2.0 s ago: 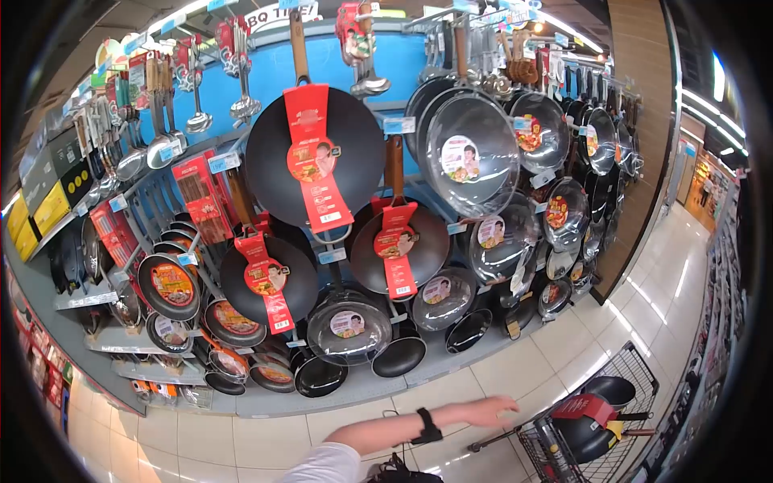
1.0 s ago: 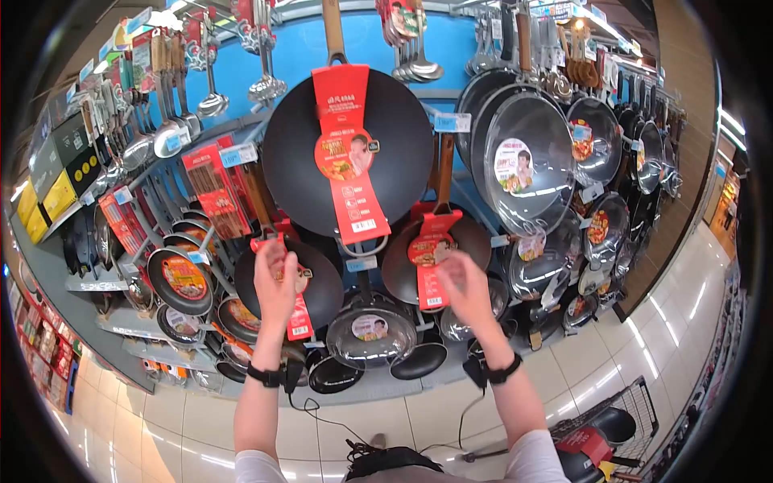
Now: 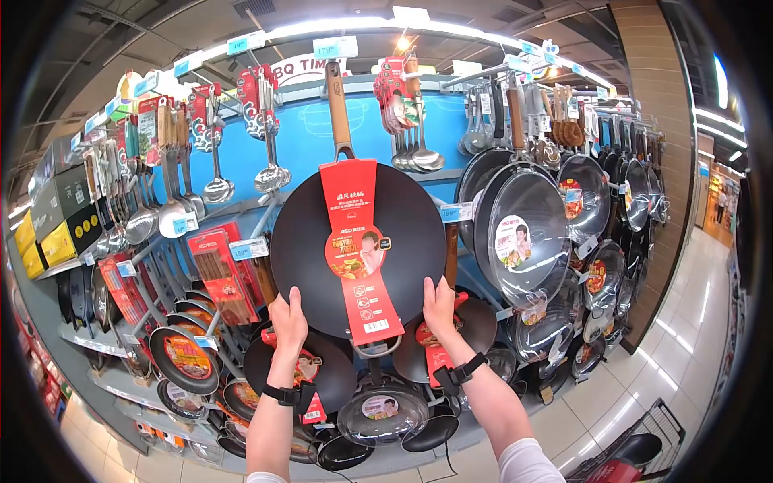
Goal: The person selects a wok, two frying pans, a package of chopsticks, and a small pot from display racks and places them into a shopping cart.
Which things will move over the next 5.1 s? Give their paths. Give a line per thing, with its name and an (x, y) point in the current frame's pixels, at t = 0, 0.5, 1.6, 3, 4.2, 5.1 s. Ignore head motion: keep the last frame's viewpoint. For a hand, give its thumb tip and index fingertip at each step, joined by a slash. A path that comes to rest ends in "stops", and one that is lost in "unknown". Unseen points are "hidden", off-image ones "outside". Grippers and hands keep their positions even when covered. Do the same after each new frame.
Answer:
left hand: (294, 286)/(297, 285) (294, 287)/(296, 286) (294, 284)/(297, 283) (297, 286)/(301, 283) (299, 283)/(300, 279) (321, 352)/(324, 347)
right hand: (429, 278)/(429, 278) (428, 279)/(428, 281) (427, 278)/(428, 279) (429, 278)/(428, 280) (427, 277)/(428, 278) (425, 296)/(425, 296)

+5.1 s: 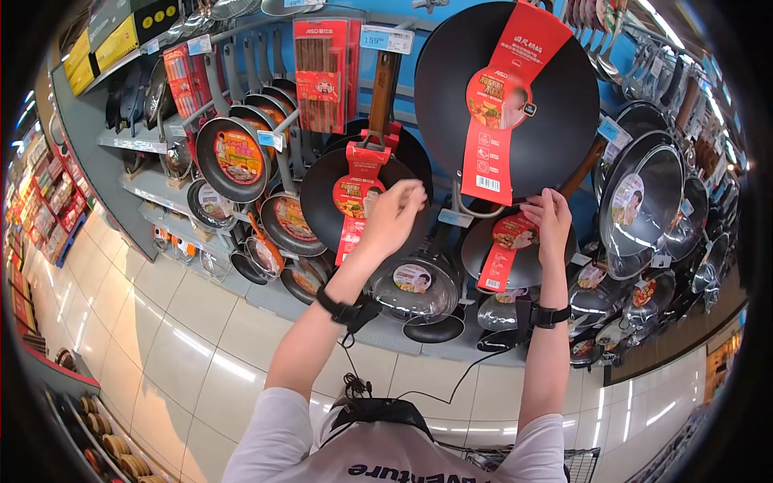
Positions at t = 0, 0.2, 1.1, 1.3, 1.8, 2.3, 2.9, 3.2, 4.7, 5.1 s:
left hand: (419, 191)/(421, 187) (370, 247)/(371, 239) (300, 226)/(294, 211) (308, 211)/(306, 202) (309, 198)/(309, 203) (307, 203)/(307, 206) (306, 196)/(308, 202) (306, 195)/(308, 198) (293, 195)/(292, 202) (294, 195)/(294, 203)
right hand: (548, 190)/(543, 191) (541, 229)/(539, 223) (398, 273)/(420, 265) (405, 250)/(427, 244) (419, 238)/(420, 247) (419, 243)/(418, 255) (418, 238)/(417, 248) (418, 236)/(417, 247) (407, 243)/(405, 249) (411, 242)/(409, 250)

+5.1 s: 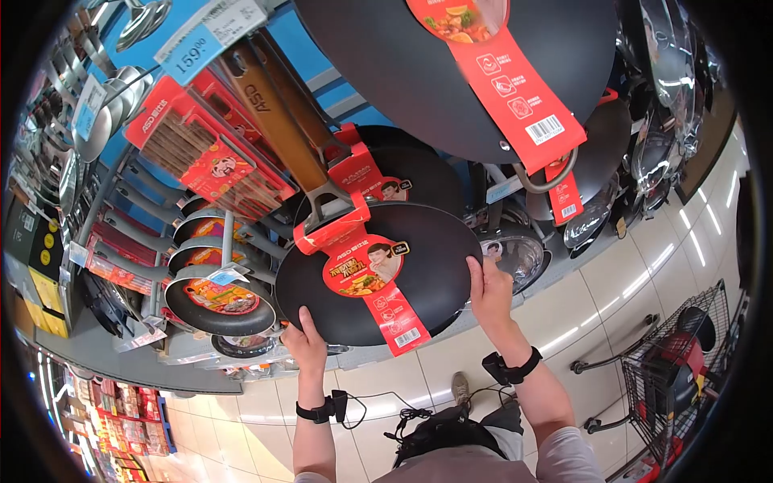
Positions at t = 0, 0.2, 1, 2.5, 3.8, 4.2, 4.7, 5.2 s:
gray-handled frying pan with orange label: (220, 301) (220, 301) (220, 301) (220, 301) (221, 305) (220, 308) (236, 346) (317, 402)
left hand: (303, 309)/(310, 311) (306, 309)/(312, 308) (314, 298)/(320, 302) (327, 352)/(325, 345) (194, 324)/(200, 323) (191, 326)/(197, 322) (201, 355)/(203, 348) (268, 373)/(270, 364)
right hand: (472, 260)/(476, 269) (474, 260)/(480, 273) (474, 244)/(480, 254) (498, 294)/(505, 282) (258, 309)/(263, 304) (255, 314)/(263, 310) (283, 354)/(292, 355) (347, 479)/(353, 469)

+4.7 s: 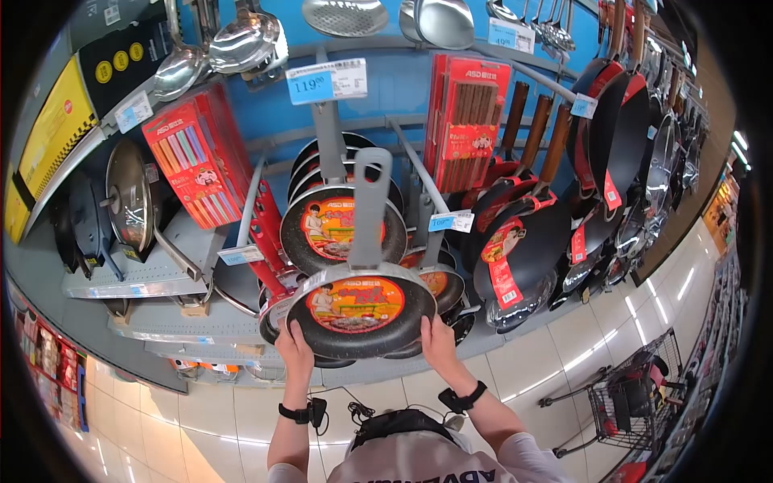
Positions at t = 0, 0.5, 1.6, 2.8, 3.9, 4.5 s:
gray-handled frying pan with orange label: (361, 310) (455, 364) (710, 358) (674, 360) (623, 374) (623, 374)
black wire shopping cart: (634, 392) (634, 392) (634, 392) (649, 388) (659, 386) (662, 387)
left hand: (294, 320)/(294, 312) (409, 337)/(410, 328) (707, 321)/(708, 314) (654, 390)/(651, 390) (653, 393)/(649, 391) (649, 401)/(644, 395)
right hand: (424, 319)/(427, 322) (530, 405)/(540, 387) unknown

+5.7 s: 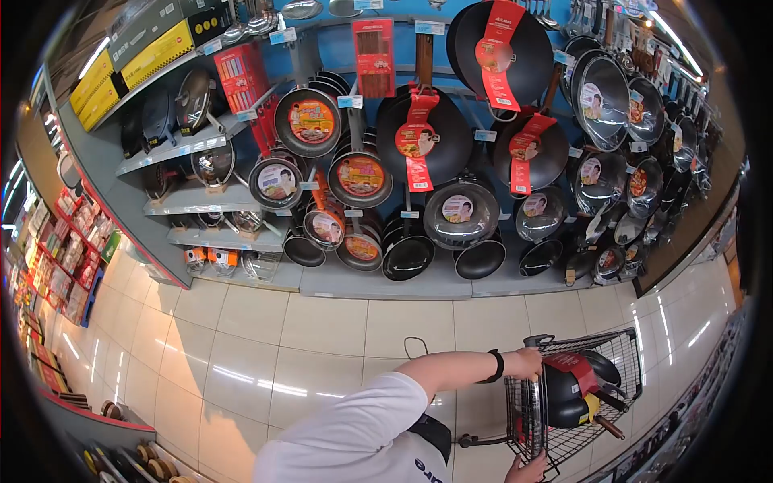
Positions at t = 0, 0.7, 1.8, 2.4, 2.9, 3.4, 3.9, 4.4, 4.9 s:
small red frying pan with white label: (277, 182) (277, 182) (272, 185) (270, 204) (289, 212) (369, 233) (572, 350) (542, 373) (545, 374)
black wire shopping cart: (574, 392) (526, 389) (488, 397) stops
left hand: (530, 383)/(537, 376) (364, 248)/(375, 236) (251, 190)/(253, 185) (248, 202)/(250, 199) (287, 193)/(292, 194) (372, 168)/(388, 157) (397, 268)/(411, 264) (379, 286)/(388, 284) (369, 295)/(374, 291)
right hand: (520, 456)/(546, 450) (472, 447)/(500, 451) (294, 175)/(295, 167) (291, 200)/(297, 195) (330, 193)/(332, 183) (370, 325)/(387, 330) (546, 403)/(548, 414) (534, 398)/(531, 400) (537, 395)/(535, 397)

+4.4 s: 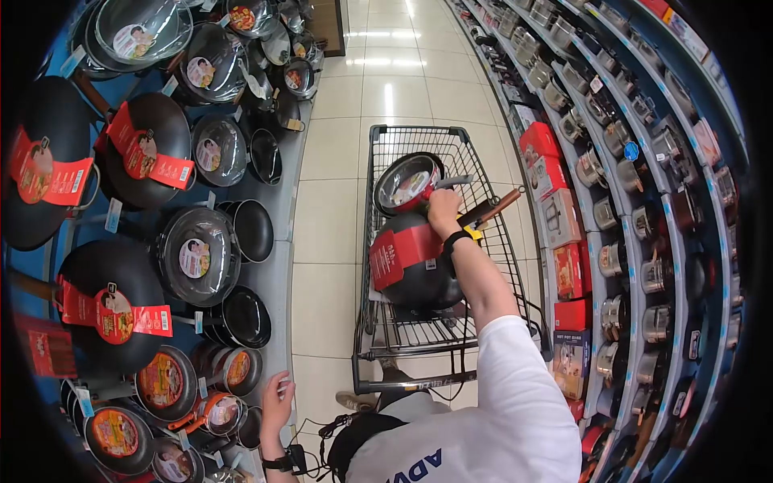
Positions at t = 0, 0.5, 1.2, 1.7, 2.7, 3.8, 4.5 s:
small red frying pan with white label: (407, 186) (409, 177) (411, 186) (406, 169) stops
black wire shopping cart: (435, 260) (435, 260) (435, 260) (435, 260) (433, 273) (425, 342) (425, 372)
left hand: (294, 386)/(288, 375) (304, 394)/(298, 385) (317, 396)/(311, 387) (320, 416)/(316, 405) outside outside outside
right hand: (437, 199)/(438, 202) (432, 193)/(433, 195) (430, 202)/(436, 198) (487, 337)/(501, 309) (469, 358)/(478, 334) (449, 424)/(454, 414) (443, 448)/(448, 441)

